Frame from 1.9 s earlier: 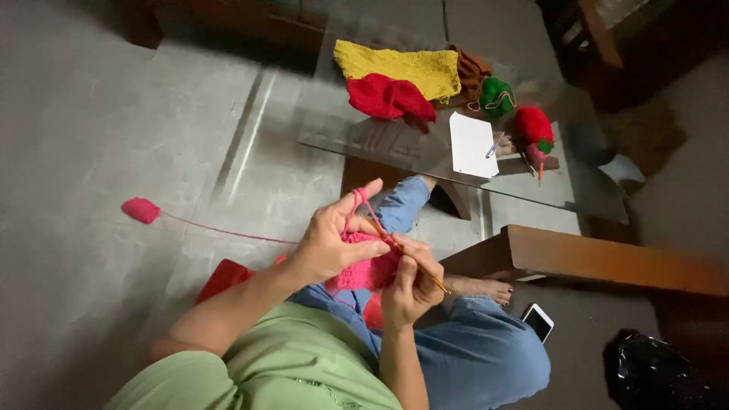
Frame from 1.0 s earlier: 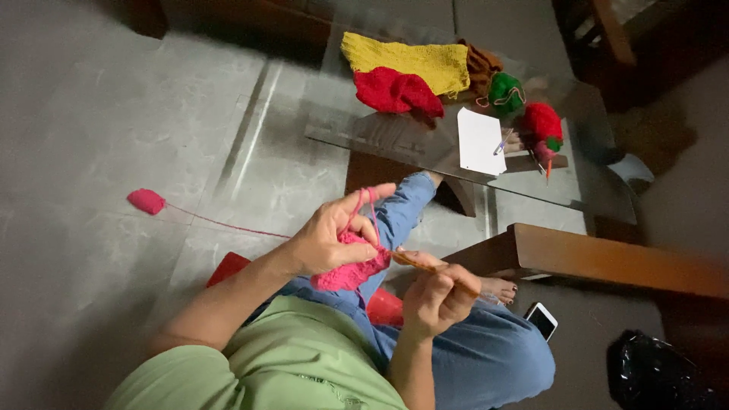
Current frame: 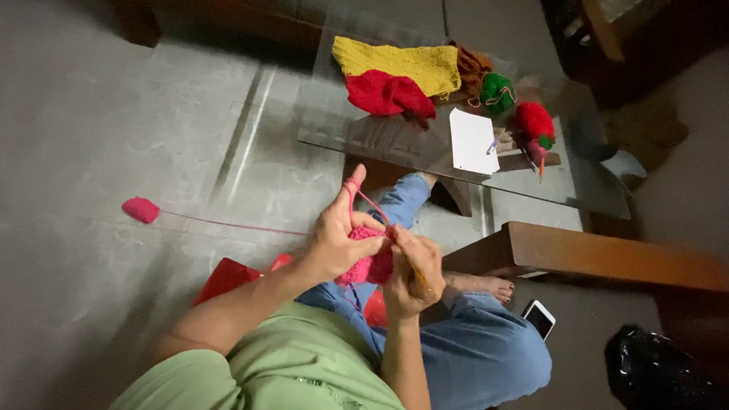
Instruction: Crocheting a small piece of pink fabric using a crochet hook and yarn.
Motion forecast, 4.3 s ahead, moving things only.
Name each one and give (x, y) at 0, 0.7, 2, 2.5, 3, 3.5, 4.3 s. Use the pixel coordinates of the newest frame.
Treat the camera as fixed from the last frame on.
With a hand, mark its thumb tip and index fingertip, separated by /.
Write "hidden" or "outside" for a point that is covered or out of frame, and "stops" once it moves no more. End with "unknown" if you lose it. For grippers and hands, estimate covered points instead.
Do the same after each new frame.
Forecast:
pink crocheted fabric piece: (368, 261) (341, 271) (368, 268) (362, 254) (363, 267) (364, 267) (353, 263)
orange crochet hook: (413, 269) (437, 266) (413, 243) (406, 257) (431, 249) (435, 258) (396, 262)
left hand: (382, 242)/(355, 168) (365, 261)/(392, 191) (385, 262)/(383, 183) (381, 242)/(381, 183) (372, 256)/(385, 203) (364, 252)/(383, 216) (376, 253)/(379, 192)
right hand: (390, 245)/(395, 238) (445, 268)/(439, 263) (426, 246)/(419, 244) (405, 262)/(389, 246) (453, 250)/(440, 243) (455, 261)/(442, 256) (399, 266)/(387, 254)

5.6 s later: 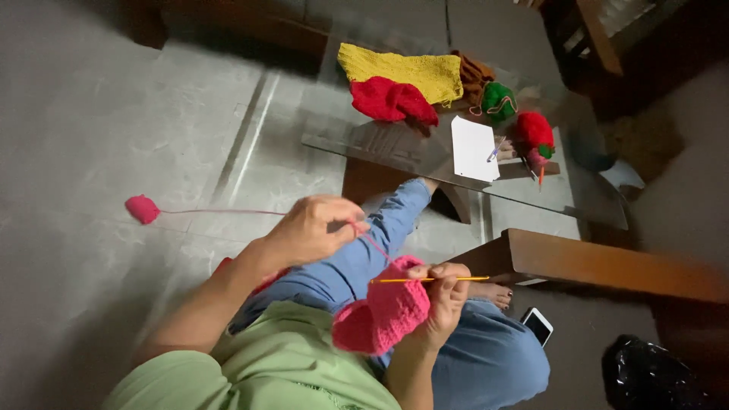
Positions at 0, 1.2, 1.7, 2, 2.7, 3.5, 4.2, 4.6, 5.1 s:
pink crocheted fabric piece: (387, 307) (372, 280) (361, 284) (351, 285) (365, 290) (370, 273) (354, 290) (380, 288) (374, 304)
orange crochet hook: (431, 279) (428, 269) (447, 285) (444, 287) (416, 264) (437, 284) (447, 280) (432, 260) (418, 272)
small pink yarn ball: (142, 208) (142, 208) (142, 208) (142, 208) (142, 208) (142, 208) (142, 208) (142, 208) (163, 215)
left hand: (366, 229)/(360, 231) (394, 276)/(387, 178) (389, 270)/(391, 190) (377, 262)/(400, 204) (393, 264)/(390, 190) (386, 253)/(386, 185) (374, 264)/(405, 239) (393, 269)/(404, 203) (375, 310)/(389, 180)
right hand: (451, 280)/(434, 276) (441, 277)/(431, 265) (459, 297)/(450, 283) (451, 294)/(443, 285) (420, 270)/(412, 262) (432, 286)/(429, 273) (464, 288)/(456, 279) (446, 261)/(435, 258) (437, 266)/(426, 265)

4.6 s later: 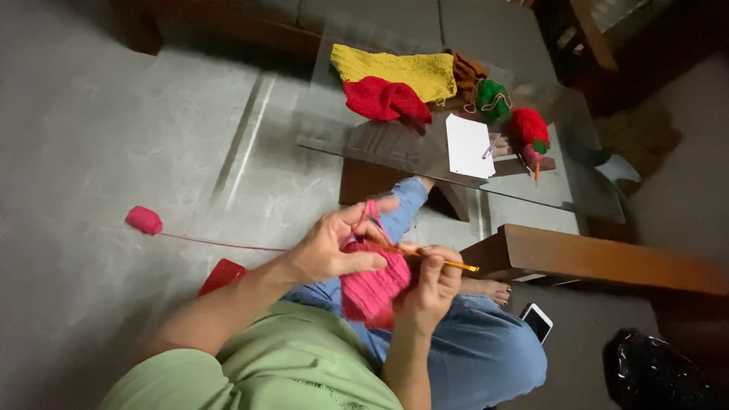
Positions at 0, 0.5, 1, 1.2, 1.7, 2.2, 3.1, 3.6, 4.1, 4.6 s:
pink crocheted fabric piece: (374, 285) (368, 301) (381, 264) (382, 265) (367, 269) (363, 268) (362, 263) (363, 268) (353, 269) (369, 274)
orange crochet hook: (426, 256) (412, 269) (417, 280) (428, 264) (440, 262) (443, 265) (424, 284) (398, 273) (435, 292) (435, 278)
small pink yarn ball: (144, 220) (158, 215) (144, 224) stops
left hand: (386, 266)/(396, 200) (369, 306)/(381, 177) (392, 269)/(379, 186) (399, 271)/(391, 193) (382, 269)/(389, 191) (367, 263)/(379, 198) (366, 251)/(375, 190) (383, 260)/(383, 187) (368, 255)/(384, 223) (387, 265)/(399, 231)
right hand: (440, 257)/(429, 254) (431, 262)/(421, 262) (409, 274)/(406, 266) (437, 274)/(432, 263) (454, 264)/(446, 255) (458, 266)/(447, 258) (424, 280)/(422, 270) (383, 267)/(390, 267) (440, 299)/(435, 288) (430, 280)/(421, 268)

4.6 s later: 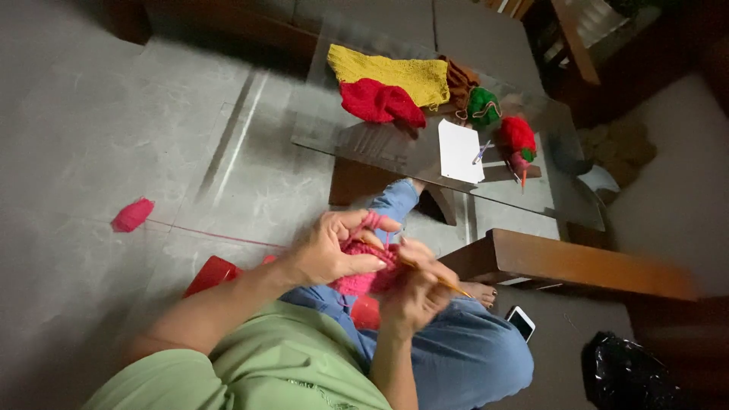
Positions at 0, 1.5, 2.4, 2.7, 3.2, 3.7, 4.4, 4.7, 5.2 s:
pink crocheted fabric piece: (367, 272) (358, 279) (346, 285) (362, 286) (363, 270) (339, 275) (339, 280) (335, 280) (362, 278)
orange crochet hook: (433, 277) (406, 262) (435, 270) (409, 255) (406, 273) (432, 276) (431, 263) (431, 265) (415, 254)
left hand: (385, 264)/(398, 230) (383, 268)/(376, 181) (366, 269)/(395, 219) (386, 268)/(390, 202) (385, 260)/(379, 197) (361, 259)/(387, 221) (360, 254)/(386, 226) (355, 253)/(378, 235) (382, 271)/(393, 230)
right hand: (428, 279)/(419, 267) (407, 264)/(407, 259) (445, 266)/(443, 266) (416, 255)/(412, 254) (392, 262)/(399, 259) (445, 281)/(441, 272) (444, 265)/(442, 264) (446, 267)/(443, 265) (431, 258)/(425, 254)

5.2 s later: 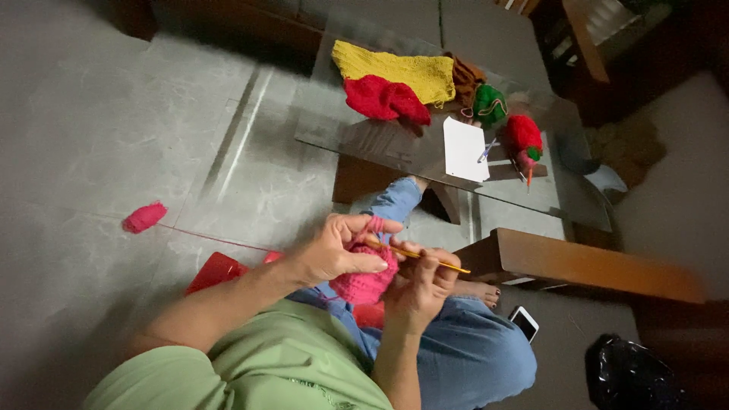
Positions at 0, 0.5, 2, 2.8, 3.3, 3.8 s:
pink crocheted fabric piece: (364, 278) (359, 270) (417, 274) (388, 229) (362, 241) (395, 291)
orange crochet hook: (419, 255) (408, 242) (404, 223) (379, 187) (368, 207) (443, 276)
left hand: (385, 272)/(397, 231) (367, 234)/(353, 250) (388, 229)/(375, 235) (355, 196)/(349, 202) (342, 208)/(338, 212) (378, 269)/(376, 266)
right hand: (435, 259)/(429, 255) (394, 237)/(397, 234) (464, 301)/(474, 296) (506, 340)/(520, 330) (493, 336)/(509, 332) (424, 268)/(420, 258)

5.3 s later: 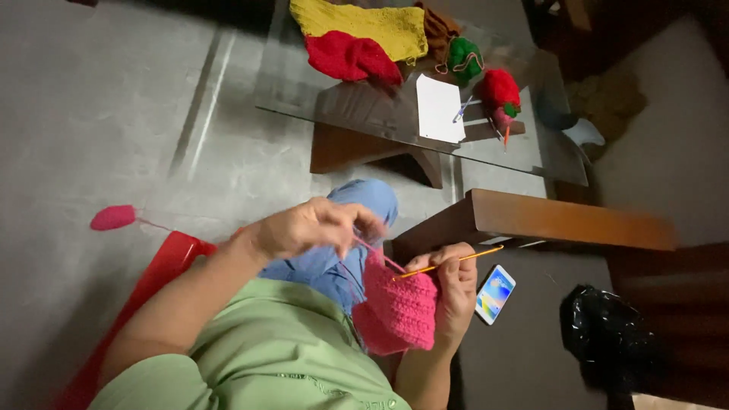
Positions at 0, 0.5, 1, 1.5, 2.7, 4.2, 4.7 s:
pink crocheted fabric piece: (399, 307) (386, 266) (360, 275) (350, 274) (345, 269) (350, 279) (357, 288)
orange crochet hook: (450, 262) (417, 286) (430, 245) (427, 254) (386, 284) (398, 271) (452, 287)
small pink yarn ball: (114, 218) (97, 232) stops
left hand: (351, 241)/(342, 258) (397, 271)/(396, 197) (374, 264)/(388, 212) (361, 266)/(379, 222) (375, 257)/(380, 216) (381, 265)/(367, 173) (378, 271)/(375, 187)
right hand: (451, 259)/(438, 264) (403, 277)/(408, 268) (436, 244)/(421, 242) (424, 254)/(414, 254) (376, 266)/(381, 267) (400, 283)/(394, 268) (444, 282)/(435, 276)

